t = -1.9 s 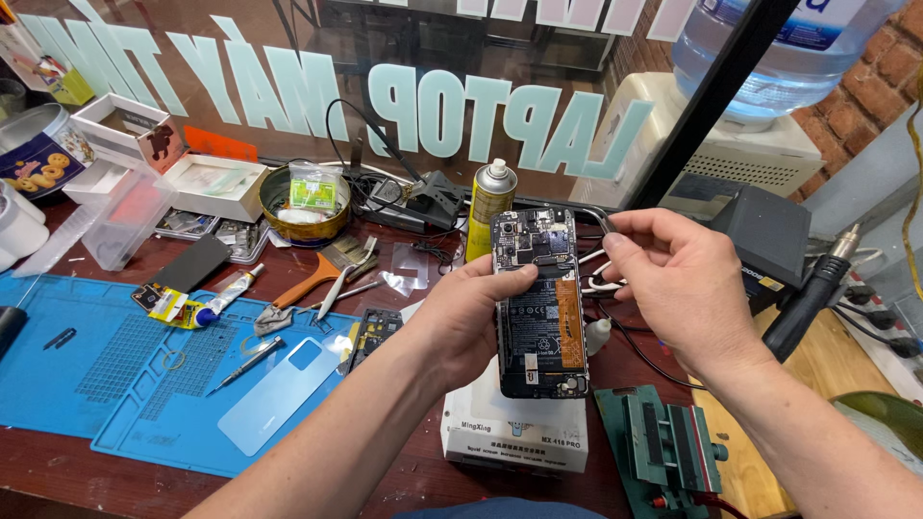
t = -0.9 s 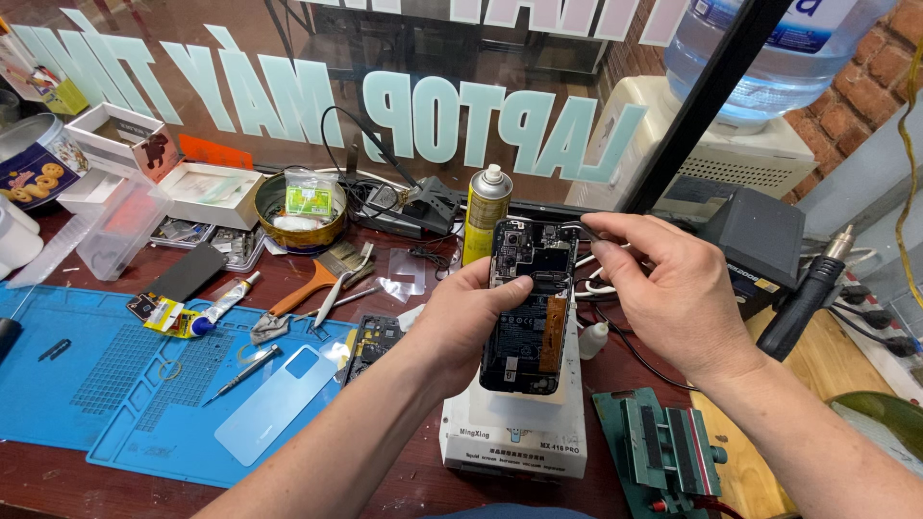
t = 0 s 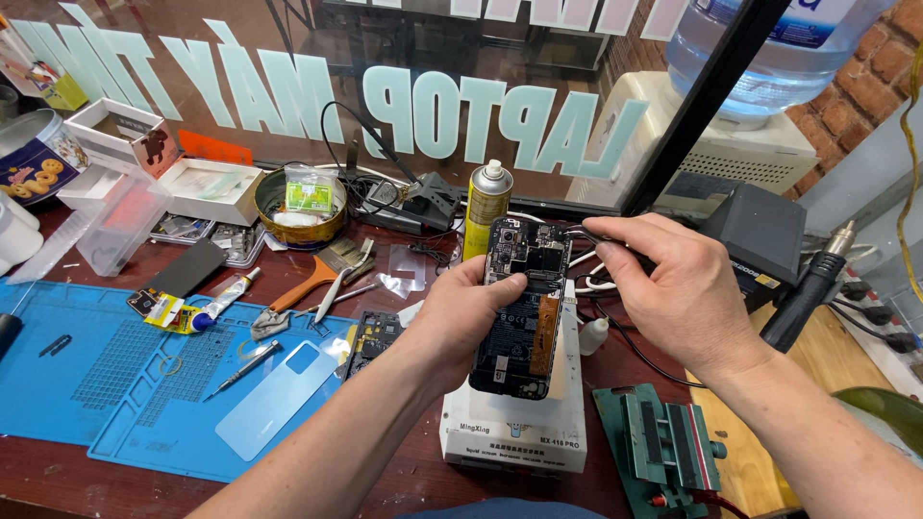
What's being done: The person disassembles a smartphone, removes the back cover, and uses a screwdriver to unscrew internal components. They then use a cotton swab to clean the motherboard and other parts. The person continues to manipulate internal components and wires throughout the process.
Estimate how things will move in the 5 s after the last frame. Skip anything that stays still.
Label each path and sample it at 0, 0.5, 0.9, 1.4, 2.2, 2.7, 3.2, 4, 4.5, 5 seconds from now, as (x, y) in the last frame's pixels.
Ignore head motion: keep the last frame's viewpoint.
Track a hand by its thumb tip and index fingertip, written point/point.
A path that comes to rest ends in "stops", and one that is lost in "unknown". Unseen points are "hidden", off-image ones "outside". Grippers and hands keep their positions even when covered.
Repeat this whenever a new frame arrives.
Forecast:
curved metal tweezers: (613, 247) (612, 246) (600, 257) (600, 228) (598, 221) (598, 227) (599, 229) (603, 232) (607, 228) (608, 236)
left hand: (524, 277)/(536, 273) (520, 278)/(528, 277) (518, 287)/(517, 263) (519, 273)/(518, 259) (525, 284)/(537, 249) stops
right hand: (603, 248)/(588, 227) (602, 250)/(587, 228) (597, 260)/(584, 253) (606, 229)/(597, 220) (598, 228)/(583, 214) (596, 233)/(582, 220) (597, 233)/(584, 221) (592, 237)/(582, 219) (600, 238)/(592, 218) (596, 246)/(586, 224)

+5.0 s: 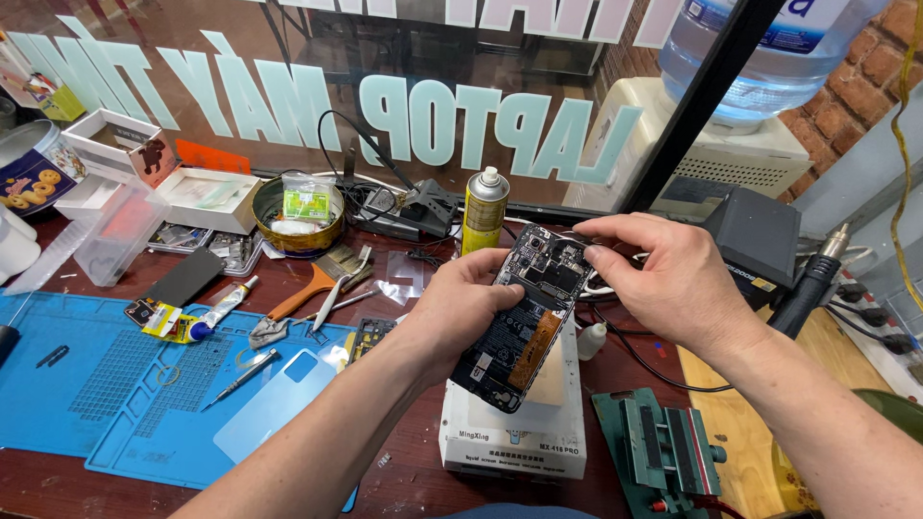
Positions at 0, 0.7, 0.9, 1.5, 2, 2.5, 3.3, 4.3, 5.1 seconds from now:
opened smartphone with exposed battery and motherboard: (522, 317) (518, 323) (515, 325) (510, 327) (508, 329) (507, 334) (508, 340) (523, 311) (541, 309)
curved metal tweezers: (603, 244) (596, 255) (591, 263) (591, 269) (592, 273) (596, 275) (584, 281) (602, 249) (585, 277)
left hand: (522, 289)/(535, 263) (515, 299)/(521, 258) (515, 302)/(521, 257) (513, 305)/(527, 261) (509, 308)/(528, 263) (511, 308)/(525, 266) (514, 308)/(527, 275) (511, 274)/(521, 260) (526, 285)/(526, 258)
right hand: (591, 254)/(581, 232) (586, 261)/(576, 257) (583, 266)/(570, 264) (588, 276)/(574, 270) (587, 281)/(570, 274) (590, 288)/(569, 277) (597, 293)/(574, 274) (595, 258)/(579, 248) (562, 289)/(553, 241)

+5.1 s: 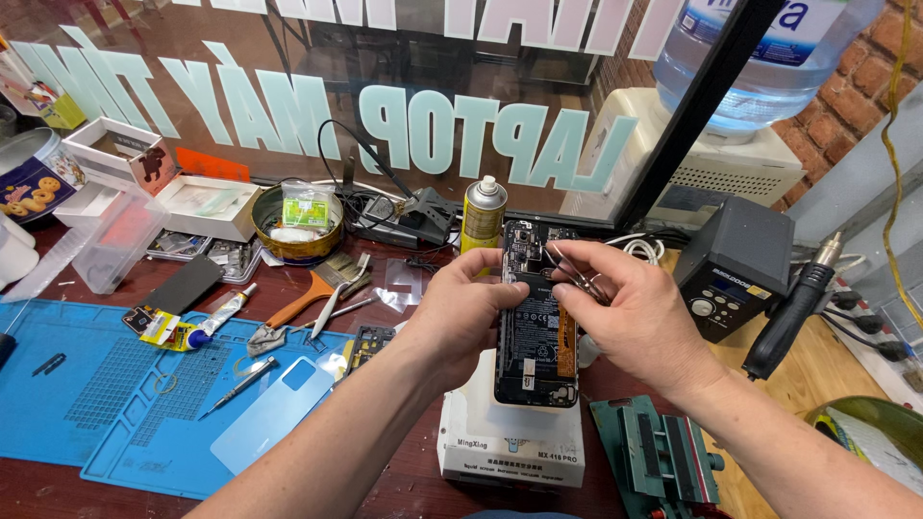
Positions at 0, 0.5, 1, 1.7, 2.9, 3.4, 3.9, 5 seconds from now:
opened smartphone with exposed battery and motherboard: (538, 313) (533, 312) (535, 317) (546, 316) (529, 309) (514, 310) (508, 314) (505, 318)
curved metal tweezers: (581, 281) (608, 253) (609, 262) (556, 272) (588, 254) (567, 273) (562, 278) (557, 285)
left hand: (523, 289)/(523, 263) (509, 267)/(521, 263) (505, 261)/(522, 273) (526, 287)/(537, 272) (504, 278)/(520, 263) (519, 264)/(514, 267) (526, 273)/(515, 269) (521, 288)/(512, 281)
right hand: (558, 293)/(550, 246) (585, 262)/(577, 241) (581, 268)/(571, 244) (563, 283)/(554, 269) (596, 260)/(570, 253) (576, 280)/(552, 264) (568, 284)/(544, 267) (561, 290)/(543, 274)

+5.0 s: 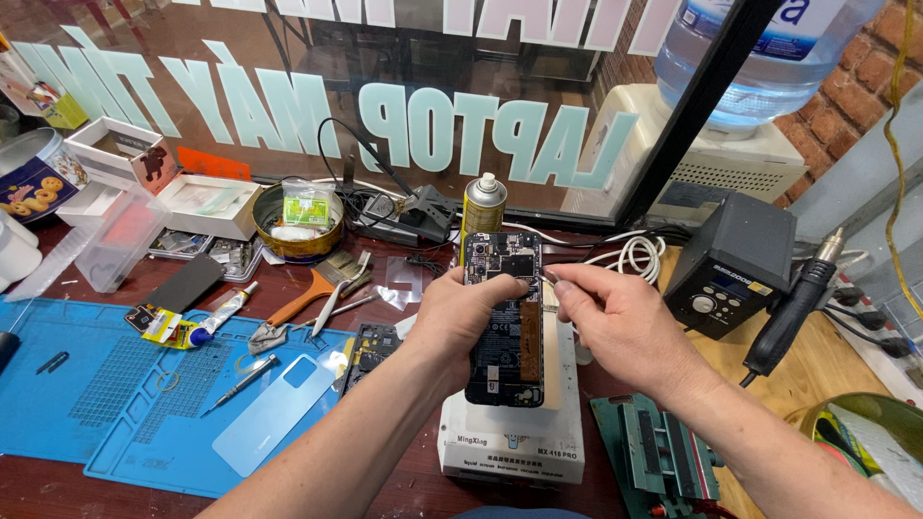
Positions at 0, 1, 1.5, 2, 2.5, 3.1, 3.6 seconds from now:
curved metal tweezers: (557, 284) (575, 288) (570, 280) (558, 288) (565, 281) (563, 287) (562, 292)
right hand: (560, 289)/(543, 273) (552, 299)/(551, 239) (572, 281)/(552, 273) (558, 301)/(552, 267) (570, 287)/(553, 271) (560, 294)/(551, 280) (560, 295)/(550, 286)

